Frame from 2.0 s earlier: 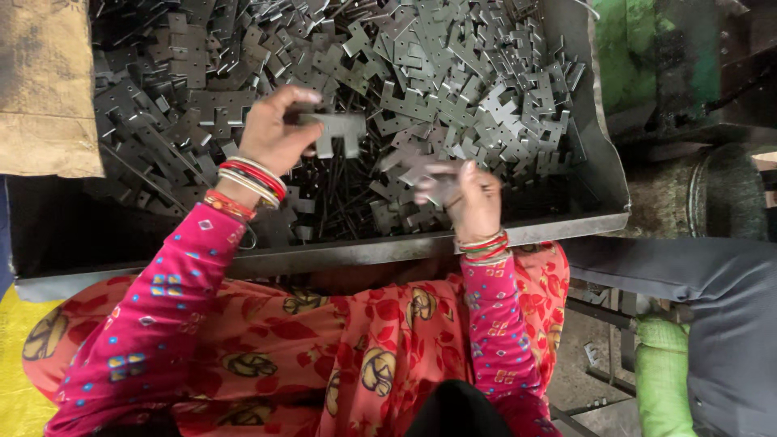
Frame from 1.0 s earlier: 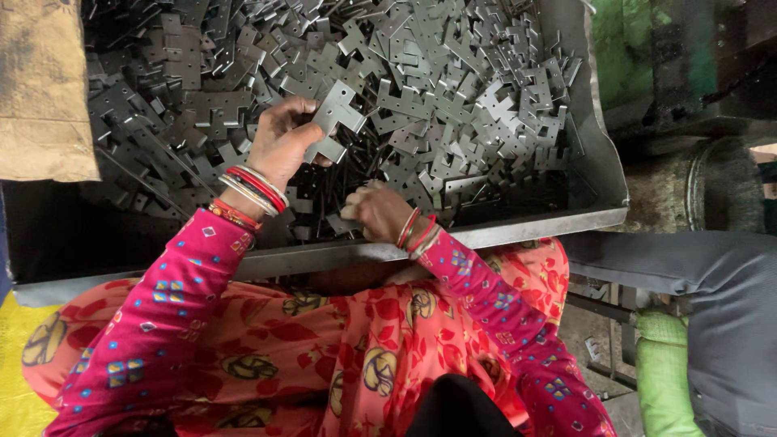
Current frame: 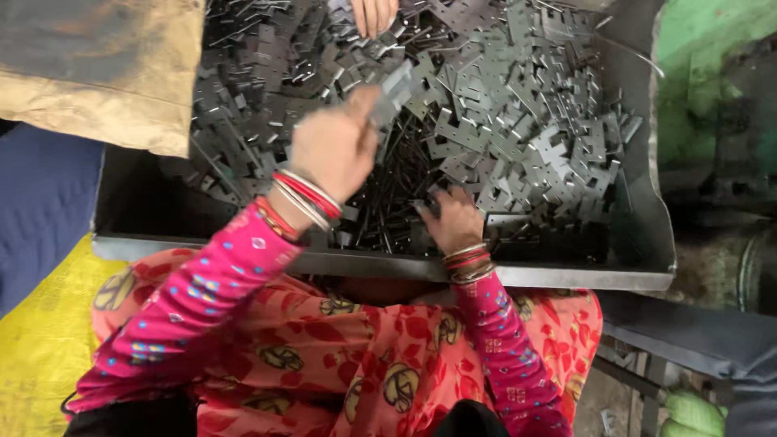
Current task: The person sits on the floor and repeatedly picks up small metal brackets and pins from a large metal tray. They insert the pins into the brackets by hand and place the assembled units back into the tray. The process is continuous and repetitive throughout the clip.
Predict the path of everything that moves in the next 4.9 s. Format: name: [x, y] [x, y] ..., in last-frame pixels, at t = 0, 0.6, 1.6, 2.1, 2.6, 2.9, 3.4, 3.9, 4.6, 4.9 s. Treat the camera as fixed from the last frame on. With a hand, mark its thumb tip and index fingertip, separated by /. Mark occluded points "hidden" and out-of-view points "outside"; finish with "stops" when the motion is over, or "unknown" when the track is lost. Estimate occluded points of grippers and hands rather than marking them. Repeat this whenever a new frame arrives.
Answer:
steel hinge leaf with two tabs: hidden hidden hidden hidden [404, 125] [418, 197] hidden hidden hidden hidden
notched steel hinge leaf: hidden [434, 204] [438, 185] [422, 190] [509, 203] [430, 196] hidden hidden hidden hidden
steel hinge leaf with two tabs: hidden hidden hidden hidden hidden hidden hidden hidden [378, 136] [334, 69]
notched steel hinge leaf: hidden hidden hidden hidden hidden hidden [447, 194] [450, 201] [480, 192] [343, 229]
left hand: [359, 133]/[365, 101] [152, 17]/[127, 15] [365, 180]/[370, 159] [351, 201]/[349, 200] [380, 143]/[389, 105] [426, 207]/[422, 178] [154, 27]/[155, 36] [306, 92]/[283, 76] [384, 141]/[378, 117] [319, 29]/[348, 47]
right hand: [418, 210]/[433, 194] [424, 212]/[436, 202] [430, 195]/[446, 192] [423, 210]/[433, 193] [528, 183]/[514, 180] [446, 182]/[429, 181] [443, 206]/[461, 189] [449, 211]/[461, 197] [478, 201]/[469, 184] [358, 241]/[345, 228]

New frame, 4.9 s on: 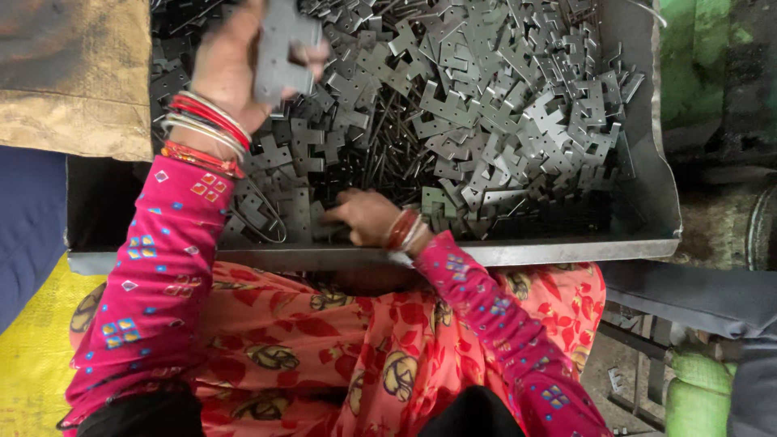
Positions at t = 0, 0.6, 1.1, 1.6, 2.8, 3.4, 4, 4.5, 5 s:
steel hinge leaf with two tabs: [284, 49] [360, 120] [300, 44] hidden hidden hidden hidden hidden hidden
notched steel hinge leaf: [325, 218] [438, 174] [306, 49] hidden hidden hidden hidden hidden hidden
steel hinge leaf with two tabs: hidden hidden hidden hidden [358, 88] [365, 133] hidden hidden hidden
notched steel hinge leaf: hidden hidden hidden hidden [361, 193] [419, 182] hidden hidden hidden
notched steel hinge leaf: hidden hidden hidden hidden hidden hidden hidden [438, 192] [514, 201]
left hand: [258, 4]/[296, 22] [353, 95]/[369, 102] [278, 91]/[281, 64] unknown
right hand: [342, 230]/[327, 217] [448, 143]/[426, 142] [390, 209]/[409, 195] [396, 212]/[414, 205] [362, 203]/[367, 192] [433, 158]/[415, 155] [410, 212]/[428, 196] [430, 205]/[438, 180] [514, 209]/[490, 188]

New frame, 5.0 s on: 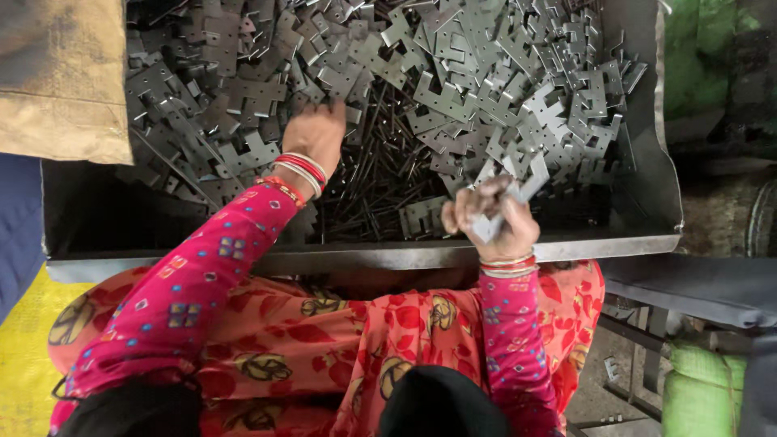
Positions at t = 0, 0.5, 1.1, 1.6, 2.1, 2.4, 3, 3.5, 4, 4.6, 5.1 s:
notched steel hinge leaf: [510, 198] [389, 206] [459, 183] hidden hidden hidden hidden hidden hidden hidden hidden
steel hinge leaf with two tabs: hidden hidden hidden hidden hidden hidden hidden [368, 132] [371, 117] [368, 113] [378, 128]
notched steel hinge leaf: hidden hidden hidden hidden [413, 209] [451, 184] [413, 170] [493, 176] [435, 165] [397, 164] [466, 172]
left hand: [333, 131]/[335, 111] [366, 134]/[353, 127] [374, 121]/[376, 110] [227, 69]/[225, 55] [184, 24]/outside [333, 129]/[340, 110] [351, 116]/[351, 107] [372, 99]/[363, 97] [383, 105]/[383, 102] [375, 98]/[377, 96] [386, 116]/[389, 112]
right hand: [511, 206]/[486, 185] [395, 223]/[397, 201] [474, 155]/[459, 153] [403, 217]/[399, 186] [417, 209]/[418, 188] [465, 181]/[471, 168] [412, 170]/[421, 164] [524, 160]/[516, 151] [437, 175]/[433, 155] [413, 169]/[405, 158] [481, 144]/[466, 137]

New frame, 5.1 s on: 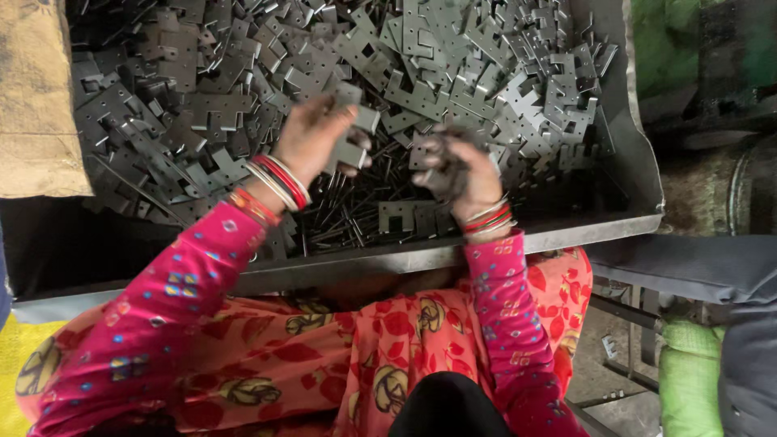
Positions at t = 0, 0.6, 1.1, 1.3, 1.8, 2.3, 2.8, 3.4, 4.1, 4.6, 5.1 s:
steel hinge leaf with two tabs: hidden hidden hidden hidden [331, 78] [305, 170] [295, 98] hidden hidden hidden hidden
notched steel hinge leaf: hidden hidden [388, 212] [410, 185] [410, 166] [384, 151] [438, 171] hidden hidden hidden hidden
notched steel hinge leaf: hidden hidden hidden hidden hidden hidden hidden hidden [423, 161] [421, 169] [455, 178]
left hand: [355, 114]/[359, 109] [127, 48]/outside [91, 13]/outside [288, 110]/[280, 81] [313, 66]/[321, 49] [301, 168]/[296, 164] [278, 97]/[286, 80] outside [318, 152]/[326, 130] [321, 151]/[333, 132] [314, 107]/[316, 92]
right hand: [455, 136]/[439, 129] [387, 194]/[396, 177] [391, 217]/[390, 192] [413, 196]/[420, 183] [391, 178]/[398, 169] [391, 158]/[388, 150] [438, 149]/[430, 141] [392, 162]/[399, 144] [435, 141]/[438, 132] [430, 161]/[431, 153] [490, 135]/[446, 147]

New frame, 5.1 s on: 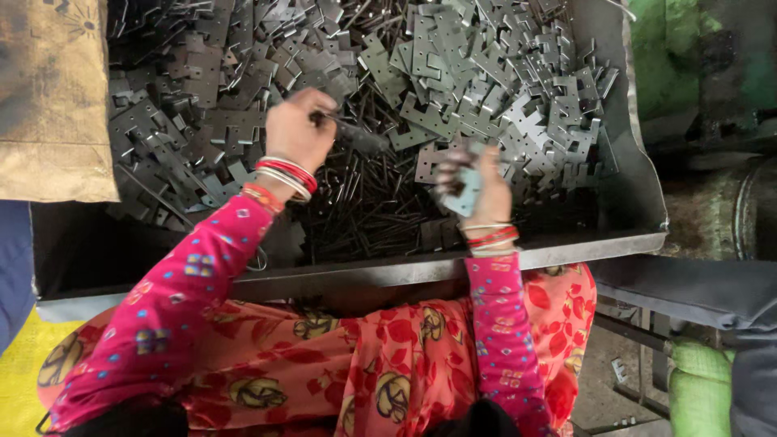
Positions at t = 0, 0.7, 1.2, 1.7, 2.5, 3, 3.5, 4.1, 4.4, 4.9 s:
steel hinge leaf with two tabs: [357, 134] [362, 159] [365, 123] [381, 187] hidden hidden hidden hidden hidden hidden
notched steel hinge leaf: [463, 187] [459, 155] [430, 197] [387, 190] hidden hidden hidden hidden hidden hidden
steel hinge leaf with two tabs: hidden hidden hidden hidden hidden hidden [366, 125] [317, 103] [295, 81] [326, 115]
notched steel hinge leaf: hidden hidden hidden hidden [453, 152] [513, 186] [377, 175] [391, 187] [453, 152] [394, 192]
left hand: [329, 118]/[331, 104] [344, 156]/[349, 137] [326, 81]/[356, 102] [389, 200]/[376, 173] [54, 38]/[37, 35] [318, 146]/[331, 131] [358, 126]/[342, 115] [309, 80]/[314, 76] [290, 58]/[305, 63] [328, 93]/[335, 98]
right hand: [496, 145]/[454, 156] [436, 158]/[443, 155] [428, 183]/[417, 179] [402, 172]/[389, 166] [438, 169]/[441, 158] [567, 162]/[522, 147] [390, 187]/[393, 181] [389, 201]/[399, 185] [434, 162]/[440, 156] [398, 209]/[404, 196]

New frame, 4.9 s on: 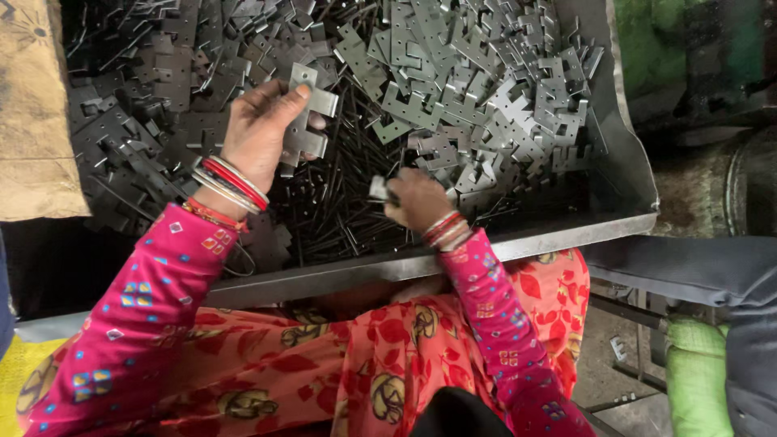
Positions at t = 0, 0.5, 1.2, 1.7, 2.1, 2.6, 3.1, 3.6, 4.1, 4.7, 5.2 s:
steel hinge leaf with two tabs: [305, 115] [335, 142] [249, 56] hidden hidden hidden hidden hidden hidden hidden hidden
notched steel hinge leaf: [382, 189] [444, 178] [256, 60] hidden hidden hidden hidden hidden hidden hidden hidden
steel hinge leaf with two tabs: hidden hidden hidden hidden hidden hidden [311, 167] [319, 165] [342, 158] hidden hidden
notched steel hinge leaf: hidden hidden hidden hidden [467, 175] [574, 134] [408, 164] [400, 176] [434, 183] hidden hidden
notched steel hinge leaf: hidden hidden hidden hidden hidden hidden hidden hidden hidden [440, 181] [424, 191]
left hand: [304, 93]/[313, 97] [335, 124]/[341, 119] [217, 110]/[214, 70] unknown
right hand: [387, 206]/[393, 192] [450, 157]/[437, 154] [440, 168]/[442, 154] [443, 157]/[456, 152] [466, 177]/[476, 170] [552, 177]/[564, 149] [411, 168]/[409, 160] [417, 194]/[407, 167] [440, 157]/[429, 151] [418, 194]/[438, 181] [410, 198]/[418, 191]

